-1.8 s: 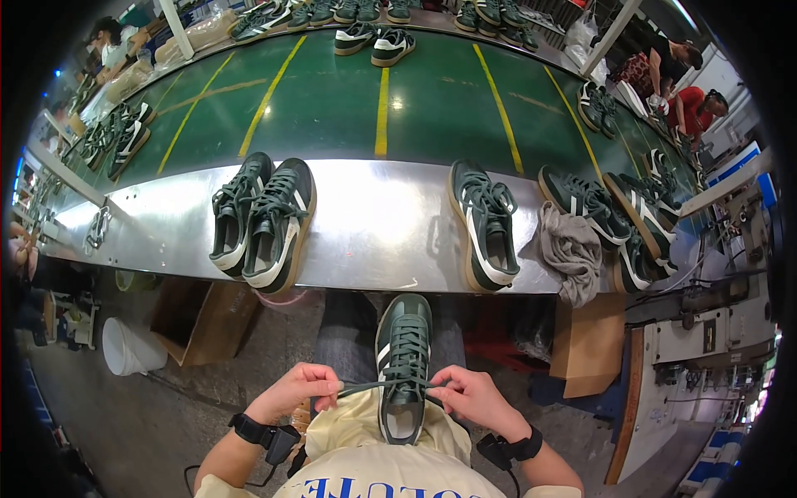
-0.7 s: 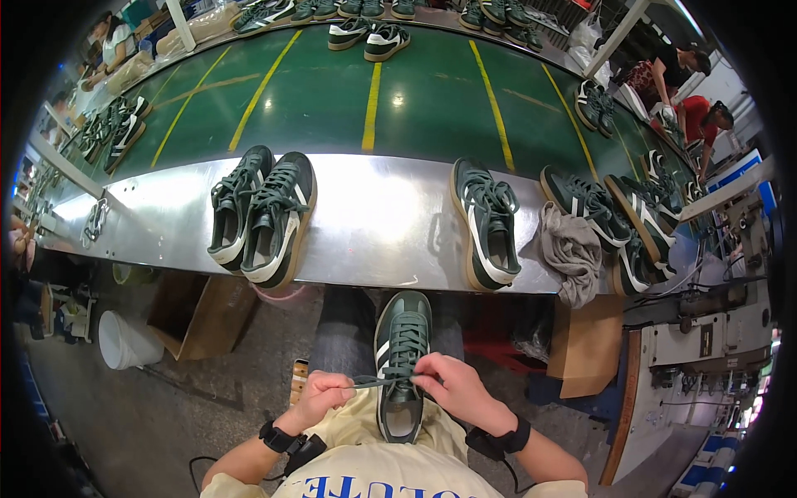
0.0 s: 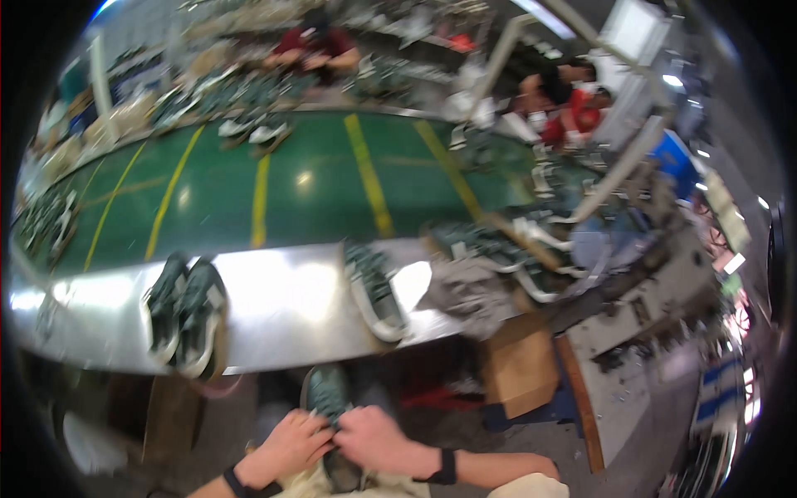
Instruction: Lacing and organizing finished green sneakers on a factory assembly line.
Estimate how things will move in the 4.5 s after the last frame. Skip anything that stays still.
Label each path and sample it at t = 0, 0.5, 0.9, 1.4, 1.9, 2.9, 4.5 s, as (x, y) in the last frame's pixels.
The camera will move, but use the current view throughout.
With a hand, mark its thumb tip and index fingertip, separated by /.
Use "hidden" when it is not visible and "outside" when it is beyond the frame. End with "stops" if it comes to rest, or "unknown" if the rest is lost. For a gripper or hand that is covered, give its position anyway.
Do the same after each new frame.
green sneaker with white stripes: (331, 417) (350, 424) (339, 409) (330, 447) (316, 442) (325, 426) (203, 329)
left hand: (329, 447)/(332, 435) (321, 441)/(326, 427) (312, 428)/(312, 416) (313, 435)/(317, 453) (347, 429)/(349, 444) (348, 467)/(311, 425) (368, 420)/(362, 385)
right hand: (345, 449)/(349, 442) (377, 414)/(368, 417) (330, 447)/(336, 444) outside (350, 480)/(337, 480) (361, 474)/(365, 427) (388, 435)/(391, 421)

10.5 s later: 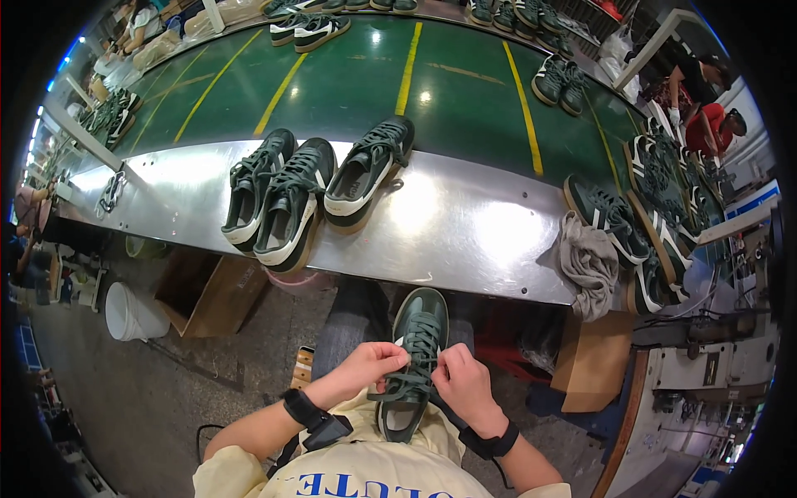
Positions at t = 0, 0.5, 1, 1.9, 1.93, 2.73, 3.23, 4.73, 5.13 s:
green sneaker with white stripes: (413, 362) (413, 360) (412, 365) hidden hidden hidden (415, 321) (424, 365) (410, 365)
left hand: (403, 356)/(402, 360) (419, 375)/(407, 367) (382, 380)/(376, 384) (393, 367)/(389, 352) (395, 377)/(394, 361) (363, 347)/(361, 355) (387, 386)/(384, 367) (458, 451)/(442, 454) (389, 367)/(383, 388)
right hand: (441, 365)/(443, 361) (441, 368)/(440, 360) (443, 372)/(444, 366) (412, 356)/(423, 346) (403, 359)/(415, 346) (449, 332)/(444, 332) (396, 373)/(403, 374) (483, 374)/(472, 360) (433, 410)/(413, 404)

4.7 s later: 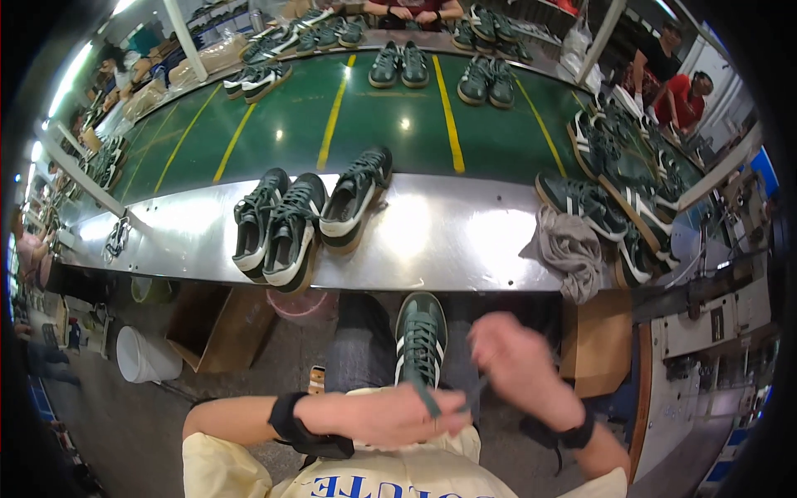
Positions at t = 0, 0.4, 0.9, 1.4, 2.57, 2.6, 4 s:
green sneaker with white stripes: (355, 198) (355, 198) (355, 198) (355, 198) (362, 192) (360, 193) (270, 114)
green sneaker with white stripes: (421, 352) (411, 366) (410, 376) (405, 356) (392, 204) (387, 208) (295, 117)
green sneaker with white stripes: (259, 224) (259, 224) (259, 224) (259, 224) (259, 224) (259, 224) (319, 241)
green sneaker with white stripes: (294, 232) (294, 232) (294, 232) (294, 232) (294, 232) (294, 232) (404, 236)
left hand: (460, 424)/(448, 431) (392, 365)/(391, 388) (390, 348)/(396, 366) (418, 366)/(412, 387) (365, 217)/(362, 194) (365, 212)/(360, 187) (312, 266)/(321, 245)
right hand: (474, 351)/(462, 341) (439, 402)/(420, 399) (467, 363)/(468, 353) (455, 386)/(439, 361) (461, 292)/(463, 269) (473, 286)/(473, 266) (429, 254)/(441, 208)

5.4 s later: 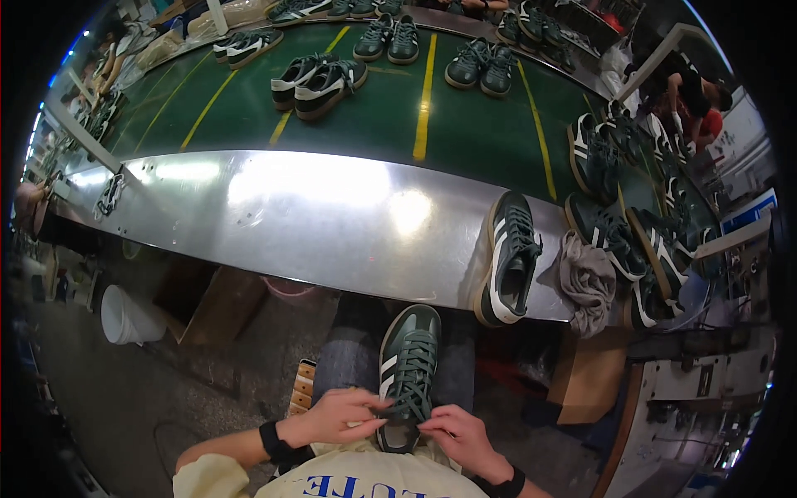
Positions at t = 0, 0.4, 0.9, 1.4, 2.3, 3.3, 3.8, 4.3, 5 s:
left hand: (381, 426)/(385, 413) (414, 379)/(406, 366) (403, 374)/(391, 367) (411, 389)/(407, 372) (393, 423)/(389, 419) (414, 390)/(401, 378) (380, 389)/(372, 389) (403, 407)/(392, 396) (346, 405)/(334, 401)
right hand: (428, 426)/(425, 421) (422, 365)/(433, 348) (423, 367)/(433, 353) (431, 372)/(439, 362) (439, 380)/(441, 365) (429, 382)/(433, 374) (428, 395)/(431, 388) (409, 406)/(415, 398) (503, 400)/(501, 394)

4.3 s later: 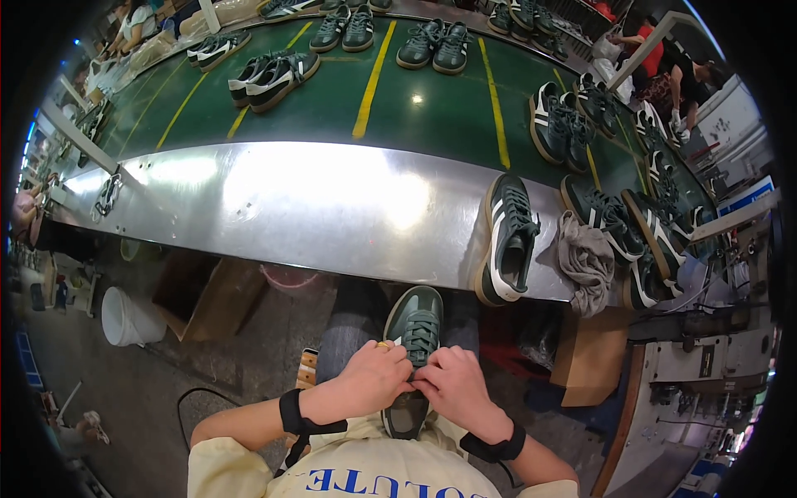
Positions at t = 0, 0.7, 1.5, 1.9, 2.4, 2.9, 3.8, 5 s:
green sneaker with white stripes: (410, 360) (413, 361) (415, 339) (446, 353) (432, 359) (425, 396) (393, 365) (284, 204)
green sneaker with white stripes: (506, 239) (506, 239) (506, 239) (506, 239) (506, 239) (506, 239) (506, 239) (480, 248)
left hand: (410, 388)/(399, 378) (354, 387)/(342, 384) (397, 396)/(397, 388) (393, 387)/(394, 375) (417, 413)/(415, 415) (451, 412)/(435, 413) (442, 379)/(443, 380) (363, 263)/(347, 211)
right hand: (417, 387)/(422, 378) (510, 377)/(507, 372) (412, 388)/(415, 384) (547, 406)/(531, 406) (422, 391)/(414, 361) (503, 318)/(491, 303) (444, 388)/(432, 353) (496, 269)/(508, 243)

